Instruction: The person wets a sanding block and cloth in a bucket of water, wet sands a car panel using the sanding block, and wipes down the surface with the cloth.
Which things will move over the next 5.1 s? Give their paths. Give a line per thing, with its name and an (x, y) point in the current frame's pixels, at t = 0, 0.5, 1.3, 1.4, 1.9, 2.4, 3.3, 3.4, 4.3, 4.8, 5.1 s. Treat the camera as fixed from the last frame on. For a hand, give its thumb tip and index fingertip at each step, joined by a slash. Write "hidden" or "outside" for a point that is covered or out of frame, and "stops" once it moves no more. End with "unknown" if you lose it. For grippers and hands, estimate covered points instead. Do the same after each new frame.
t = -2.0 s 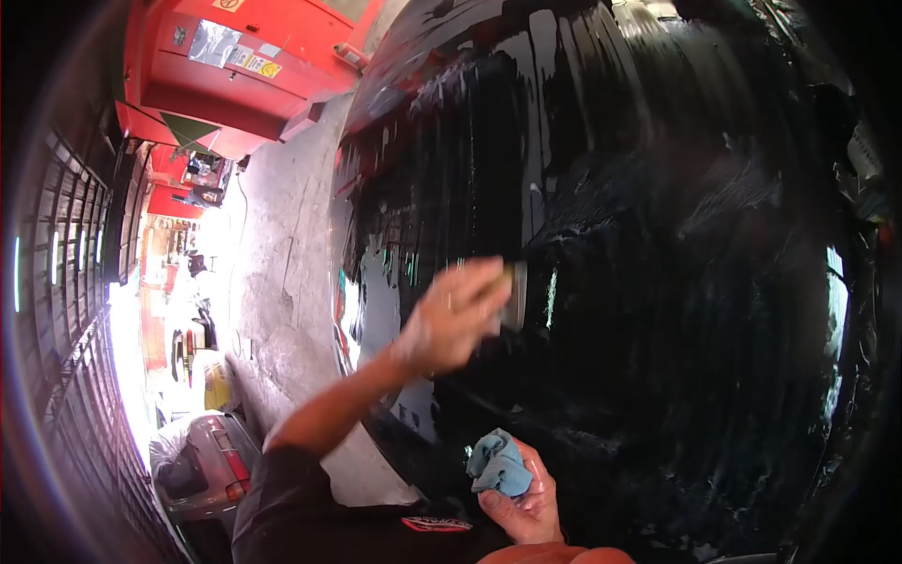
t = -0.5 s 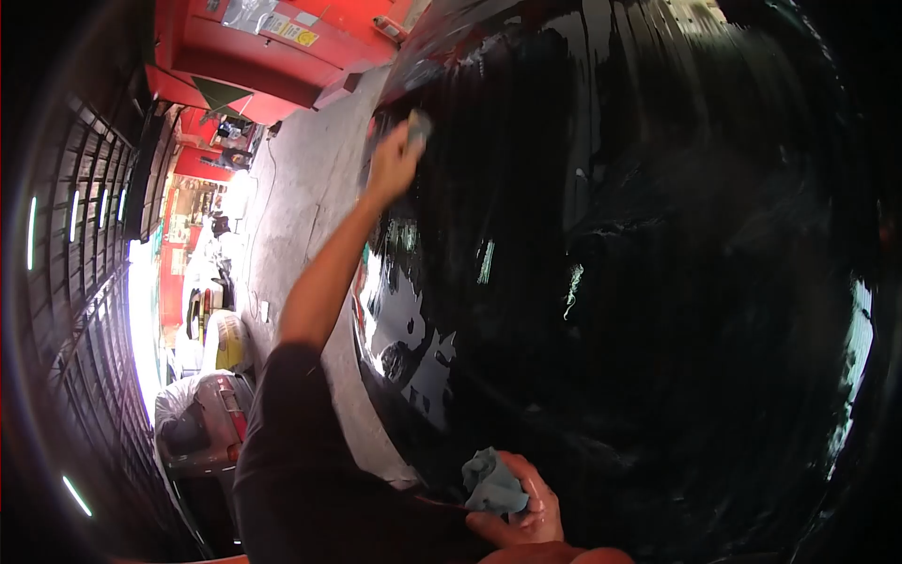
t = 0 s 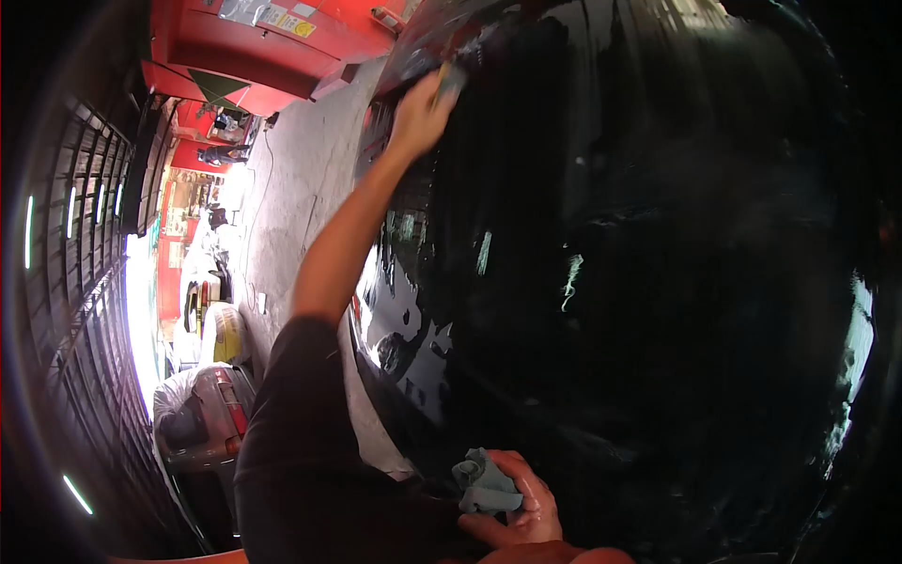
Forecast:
yellow and grey sanding block: (451, 80) (504, 45) (567, 242) (555, 50) (507, 53) (464, 58) (420, 79) (416, 89) (442, 69) (513, 35) (559, 273)
light blue cloth: (485, 484) (479, 497) (501, 493) (490, 504) (481, 499) (478, 499) (478, 490) (469, 495) (487, 493) (482, 502) (512, 496)
left hand: (447, 111)/(445, 92) (507, 80)/(502, 68) (539, 264)/(559, 213) (553, 103)/(553, 69) (506, 96)/(505, 65) (466, 84)/(465, 71) (422, 99)/(417, 90) (416, 116)/(409, 105) (441, 99)/(439, 80) (510, 59)/(506, 37) (529, 280)/(555, 235)
right hand: (458, 517)/(482, 453) (450, 534)/(469, 466) (463, 538)/(488, 466) (456, 542)/(480, 471) (454, 536)/(480, 467) (447, 538)/(469, 471) (445, 526)/(465, 463) (440, 530)/(455, 467) (453, 526)/(471, 466) (451, 532)/(472, 474) (470, 531)/(495, 463)

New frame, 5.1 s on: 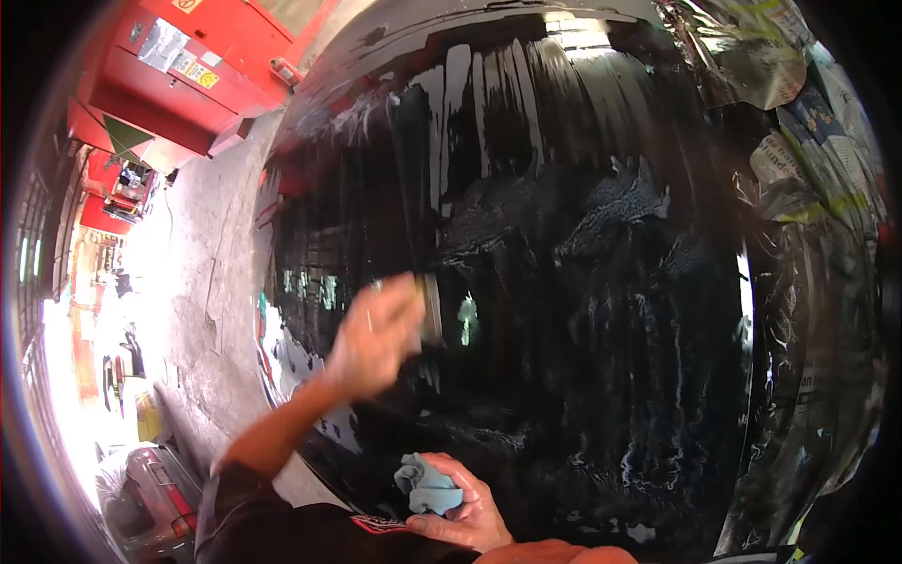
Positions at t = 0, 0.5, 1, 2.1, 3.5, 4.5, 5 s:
yellow and grey sanding block: (426, 305) (431, 288) (514, 418) (657, 59) (725, 142) (694, 207) (655, 163)
light blue cloth: (427, 486) (431, 494) (520, 547) (681, 523) (714, 503) (703, 505) (694, 512)
left hand: (404, 315)/(417, 275) (414, 301)/(423, 259) (491, 430)/(512, 406) (664, 80)/(656, 55) (720, 154)/(728, 133) (663, 236)/(704, 210) (637, 192)/(666, 166)
right hand: (403, 523)/(404, 461) (409, 520)/(406, 473) (527, 547)/(521, 509) (682, 498)/(665, 518) (738, 469)/(707, 491) (734, 470)/(703, 490) (735, 473)/(699, 493)

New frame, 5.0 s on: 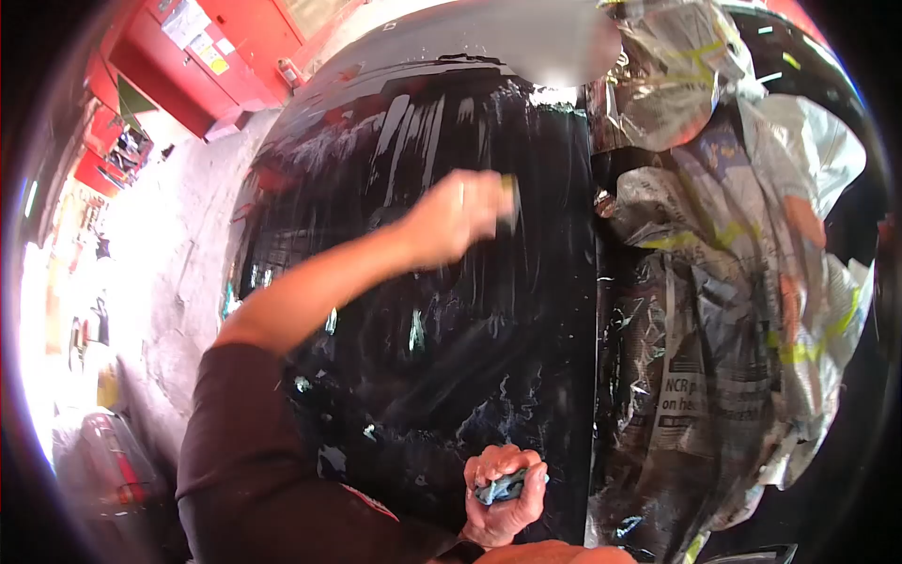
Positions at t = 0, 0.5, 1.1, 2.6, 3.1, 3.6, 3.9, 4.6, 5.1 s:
yellow and grey sanding block: (506, 200) (507, 187) (549, 101) (568, 165) (486, 173) (484, 166) (494, 295) (579, 241) (568, 178)
light blue cloth: (502, 488) (584, 474) (554, 467) (546, 462) (548, 460) (551, 462) (549, 459) (640, 490) (631, 473)
left hand: (490, 223)/(513, 202) (504, 214)/(510, 195) (554, 118)/(557, 104) (557, 187)/(570, 172) (476, 196)/(490, 176) (485, 187)/(483, 177) (484, 289)/(490, 271) (577, 267)/(575, 251) (571, 192)/(574, 174)
right hand: (550, 465)/(507, 472) (575, 446)/(574, 454) (542, 439)/(551, 447) (534, 433)/(544, 440) (535, 432)/(544, 440) (536, 431)/(544, 441) (538, 431)/(546, 439) (658, 457)/(640, 458) (641, 440)/(629, 448)

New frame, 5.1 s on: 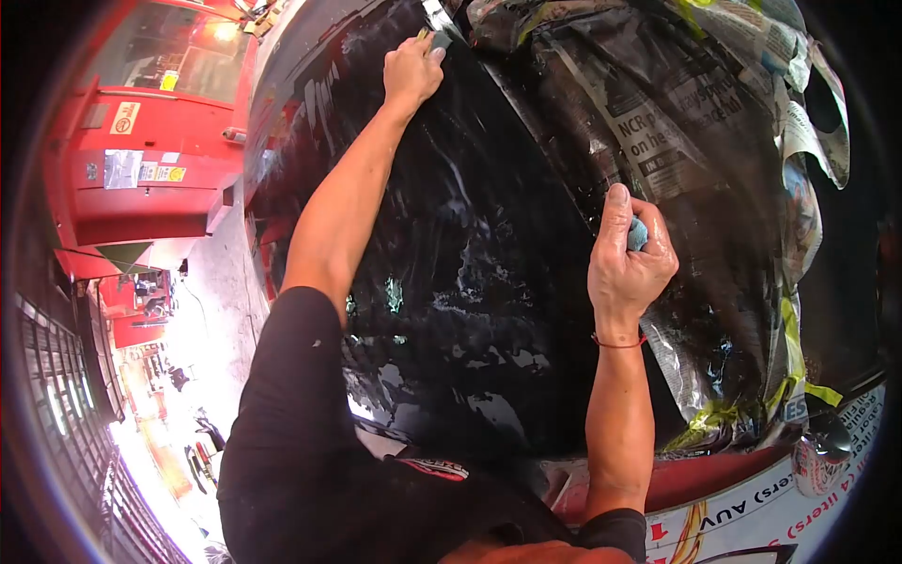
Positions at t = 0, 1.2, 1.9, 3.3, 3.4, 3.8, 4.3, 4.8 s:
yellow and grey sanding block: (433, 42) (502, 114) (451, 163) (340, 185) (373, 287) (335, 220) (318, 219) (344, 347)
light blue cloth: (634, 234) (651, 230) (654, 229) (589, 226) (588, 225) (591, 226) (594, 223) (575, 229)
left hand: (441, 49)/(437, 37) (515, 148)/(518, 125) (455, 197)/(459, 171) (349, 207)/(344, 184) (373, 313)/(369, 285) (340, 244)/(333, 218) (327, 237)/(320, 216) (355, 363)/(340, 348)
right hand: (612, 187)/(613, 207) (634, 179)/(622, 205) (635, 181)/(621, 200) (552, 192)/(574, 203) (548, 190)/(572, 202) (554, 197)/(578, 206) (553, 197)/(582, 207) (539, 206)/(567, 206)

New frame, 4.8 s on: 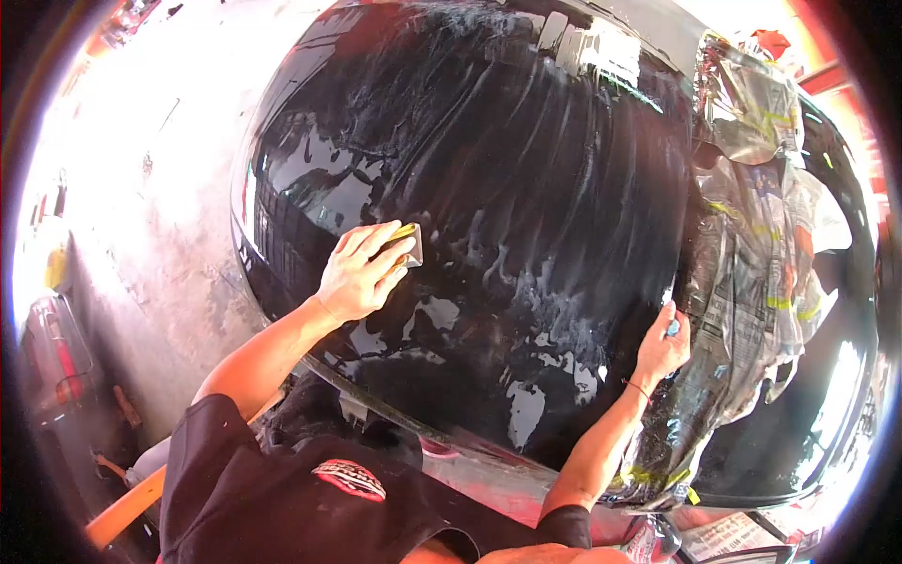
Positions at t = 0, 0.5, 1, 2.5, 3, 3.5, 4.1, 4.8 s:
yellow and grey sanding block: (409, 244) (397, 243) (359, 275) hidden hidden hidden hidden hidden
light blue cloth: (672, 327) (630, 368) hidden (450, 507) outside outside outside hidden
left hand: (402, 270)/(407, 243) (398, 271)/(400, 243) (364, 306)/(365, 280) unknown
right hand: (672, 302)/(671, 311) (626, 353)/(640, 347) (516, 405)/(538, 397) (454, 499)/(456, 503) outside/(493, 560) outside outside unknown

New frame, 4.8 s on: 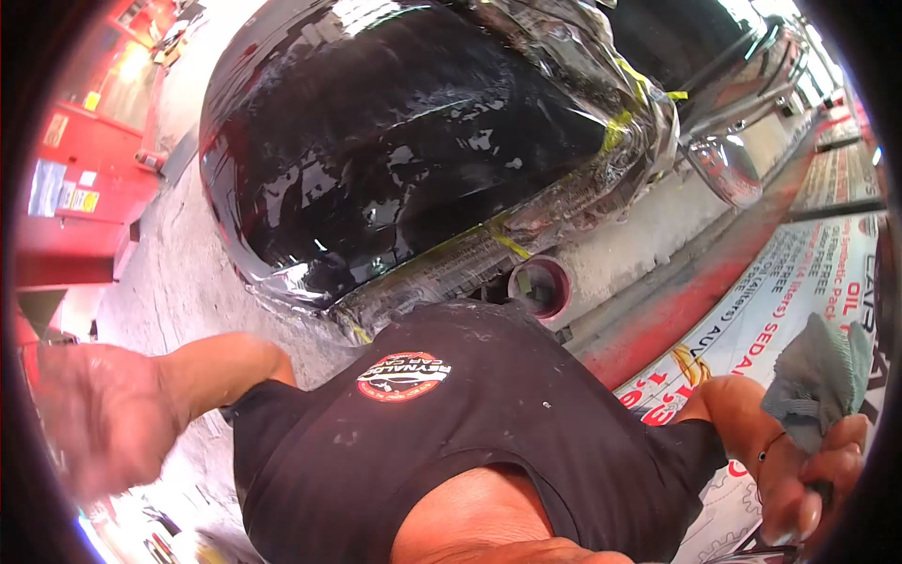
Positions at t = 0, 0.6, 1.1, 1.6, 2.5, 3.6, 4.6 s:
light blue cloth: (817, 381) (783, 306) (783, 288) (798, 393) (479, 254) (467, 222) hidden
right hand: (820, 508)/(823, 475) (824, 444)/(859, 408) (791, 467)/(857, 388) unknown

